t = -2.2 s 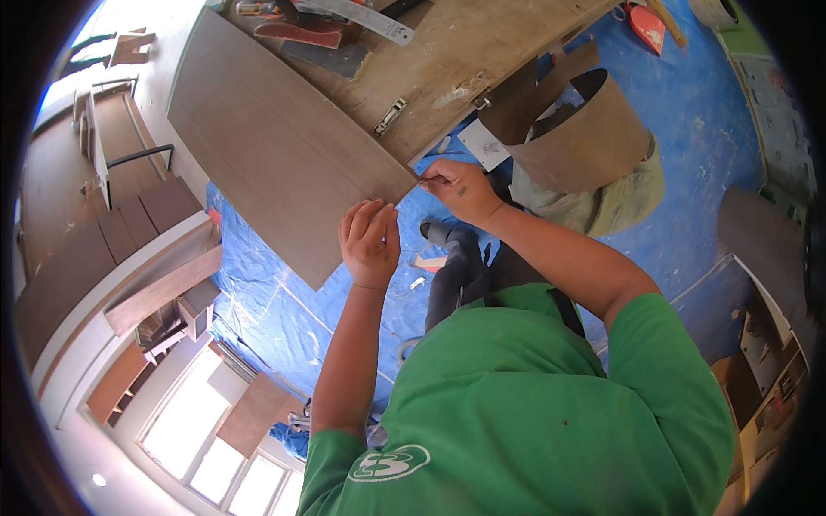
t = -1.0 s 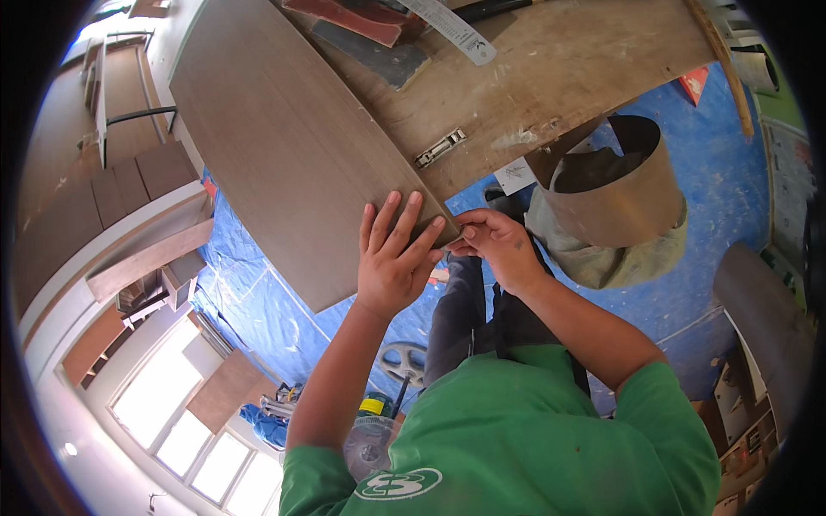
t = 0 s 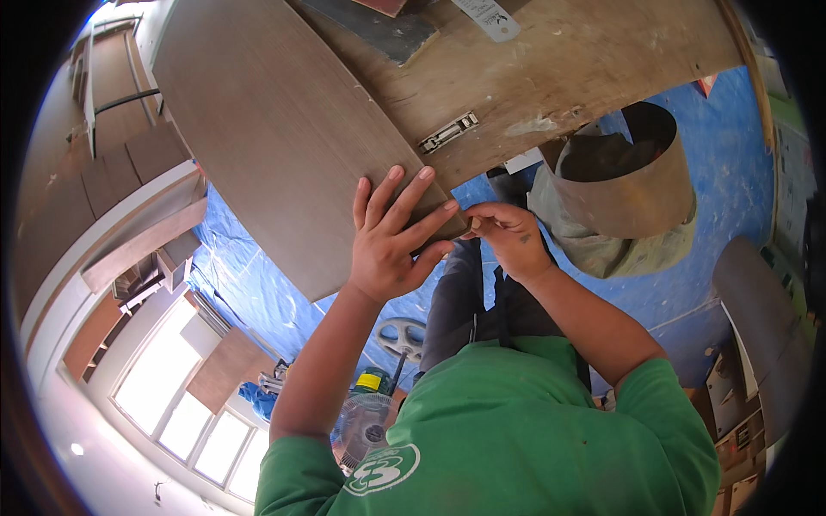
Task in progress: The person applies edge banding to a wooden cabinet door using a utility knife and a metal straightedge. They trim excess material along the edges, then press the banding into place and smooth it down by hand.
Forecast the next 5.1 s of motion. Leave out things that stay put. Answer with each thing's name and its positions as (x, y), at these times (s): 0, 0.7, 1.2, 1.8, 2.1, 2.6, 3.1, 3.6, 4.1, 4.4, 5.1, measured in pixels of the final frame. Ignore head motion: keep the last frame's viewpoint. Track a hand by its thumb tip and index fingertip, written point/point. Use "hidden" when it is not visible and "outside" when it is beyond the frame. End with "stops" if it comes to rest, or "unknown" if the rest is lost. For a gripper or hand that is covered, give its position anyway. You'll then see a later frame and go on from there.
brown wood-grain cabinet door: (290, 139) (296, 167) (305, 158) (288, 143) (291, 145) (285, 151) (286, 145) (290, 155) (290, 113) (281, 111) (280, 105)
left hand: (449, 245)/(454, 207) (355, 270)/(311, 260) (334, 286)/(324, 276) (336, 283)/(323, 277) (348, 283)/(315, 268) (347, 291)/(304, 254) (352, 289)/(309, 255) (345, 288)/(308, 259) (370, 267)/(351, 234) (377, 258)/(368, 214) (449, 222)/(460, 187)
right hand: (471, 221)/(460, 215) (494, 229)/(487, 185) (468, 230)/(460, 225) (292, 229)/(272, 214) (292, 226)/(267, 200) (297, 228)/(267, 205) (302, 229)/(269, 205) (295, 228)/(272, 206) (277, 231)/(275, 203) (266, 201)/(266, 192) (573, 227)/(554, 218)

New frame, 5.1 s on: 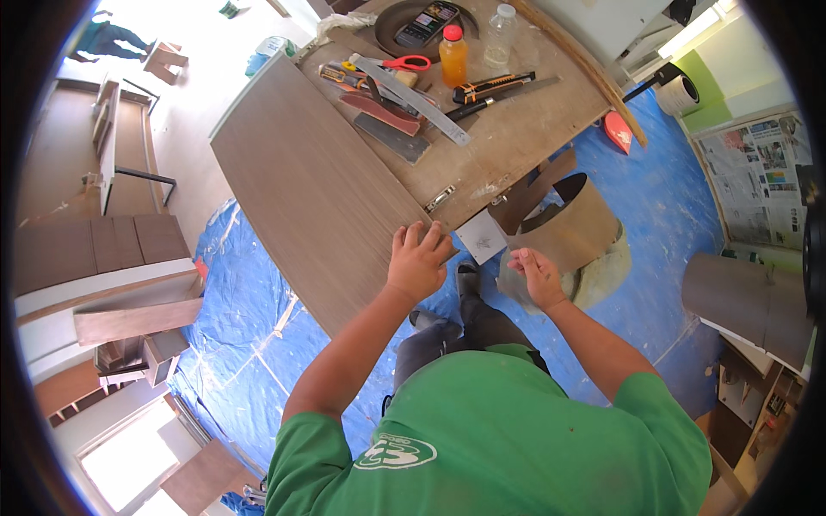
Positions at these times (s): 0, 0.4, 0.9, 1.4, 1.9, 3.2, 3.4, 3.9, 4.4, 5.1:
flat laminated plywood stick: hidden hidden hidden hidden hidden (309, 52) (309, 52) (344, 40) (334, 21) (281, 99)
left hand: (443, 266)/(448, 240) (459, 255)/(450, 241) (423, 281)/(413, 243) (366, 326)/(344, 292) (345, 350)/(314, 323) (330, 185)/(313, 161) stops
right hand: (524, 252)/(512, 256) (521, 241)/(511, 247) (511, 236)/(506, 241) (503, 232)/(500, 235) (501, 227)/(498, 230) (371, 192)/(380, 184) (344, 72)/(355, 73) (366, 48)/(376, 39) (353, 36)/(361, 17) (279, 46)/outside

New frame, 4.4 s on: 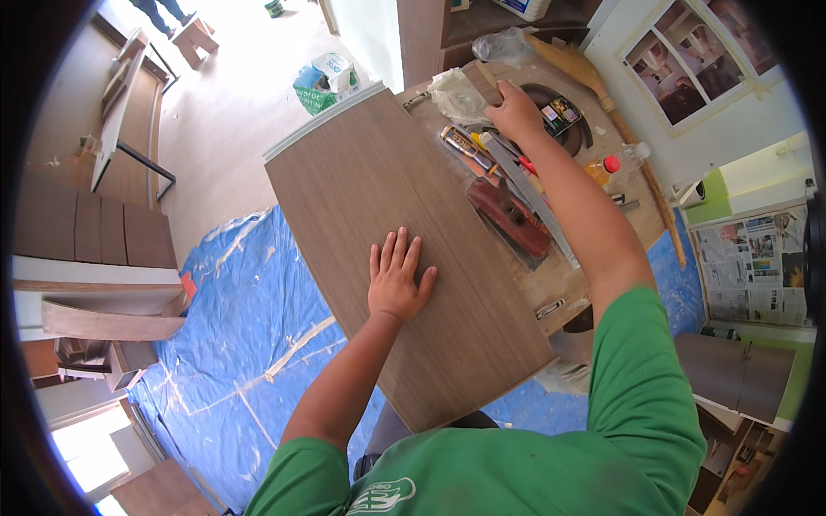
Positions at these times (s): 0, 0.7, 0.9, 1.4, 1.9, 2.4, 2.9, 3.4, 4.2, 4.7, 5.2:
flat laminated plywood stick: (488, 85) (626, 265) (623, 387) (516, 447) (570, 414) (559, 418) (534, 435) (504, 455) (459, 473) (451, 477) (453, 483)
right hand: (488, 106)/(498, 87) (631, 192)/(663, 142) (646, 343)/(638, 319) (539, 393)/(532, 391) (546, 362)/(555, 364) (533, 372)/(541, 370) (505, 394)/(513, 391) (469, 414)/(477, 411) (421, 438)/(431, 435) (410, 439)/(420, 437) (463, 448)/(456, 444)

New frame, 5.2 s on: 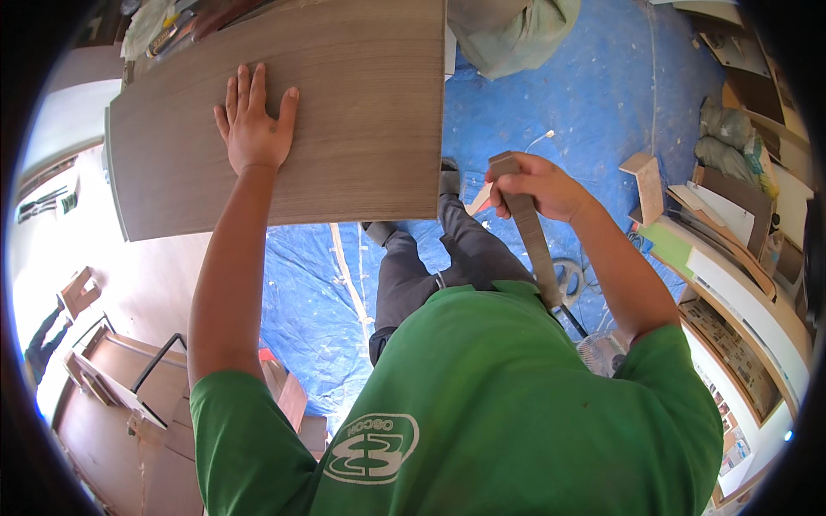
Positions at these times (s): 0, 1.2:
flat laminated plywood stick: (527, 226) (476, 138)
right hand: (499, 178)/(492, 184) (469, 121)/(468, 109)

